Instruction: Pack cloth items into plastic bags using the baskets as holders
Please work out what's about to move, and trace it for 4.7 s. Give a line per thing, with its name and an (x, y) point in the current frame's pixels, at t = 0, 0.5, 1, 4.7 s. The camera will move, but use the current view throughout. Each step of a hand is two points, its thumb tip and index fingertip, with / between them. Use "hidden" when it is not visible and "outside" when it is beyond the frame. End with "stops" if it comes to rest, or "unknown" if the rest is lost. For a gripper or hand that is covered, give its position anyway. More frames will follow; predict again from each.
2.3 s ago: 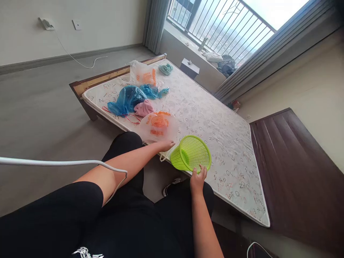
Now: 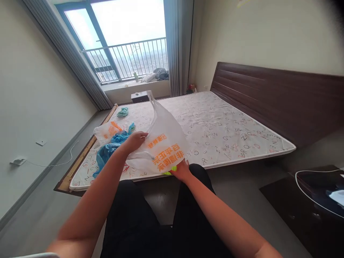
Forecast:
white plastic bag with orange print: (161, 145) (167, 141) (171, 145) (160, 159)
left hand: (146, 138)/(149, 136) (154, 134)/(161, 133) (162, 135)/(166, 133) (153, 154)/(153, 152)
right hand: (169, 170)/(171, 157) (186, 148)/(193, 143) (186, 148)/(187, 141) (172, 142)/(173, 147)

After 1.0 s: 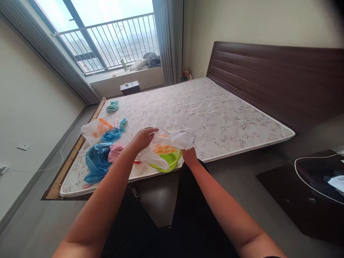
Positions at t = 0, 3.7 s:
white plastic bag with orange print: (166, 145) (155, 160)
left hand: (154, 134)/(159, 130) (147, 154)/(147, 151)
right hand: (183, 145)/(184, 138) (167, 140)/(168, 144)

